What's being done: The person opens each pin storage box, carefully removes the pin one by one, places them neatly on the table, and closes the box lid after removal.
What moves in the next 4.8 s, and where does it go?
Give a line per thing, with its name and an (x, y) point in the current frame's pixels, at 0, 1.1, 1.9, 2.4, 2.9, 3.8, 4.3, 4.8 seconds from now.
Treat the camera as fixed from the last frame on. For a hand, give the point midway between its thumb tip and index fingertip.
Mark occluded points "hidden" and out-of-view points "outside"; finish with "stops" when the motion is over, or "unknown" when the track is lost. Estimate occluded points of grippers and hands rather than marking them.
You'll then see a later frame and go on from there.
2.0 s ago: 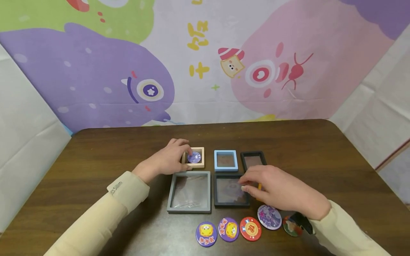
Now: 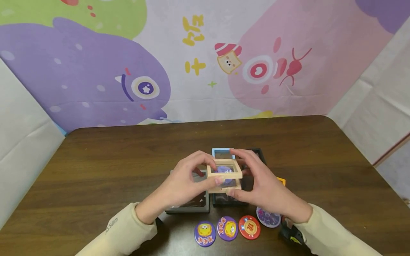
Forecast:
beige pin storage box: (224, 176) (220, 179) (221, 179) (214, 171) (214, 172) (226, 192) (225, 190) (226, 188)
blue-violet round cartoon pin: (224, 174) (223, 182) (233, 186) (261, 229) (271, 244) stops
left hand: (216, 172) (207, 164) (210, 166) (203, 159) (202, 160) (214, 173) (216, 180) (217, 184)
right hand: (225, 168) (226, 180) (230, 183) (253, 218) (261, 229) (233, 187) (229, 191) (232, 191)

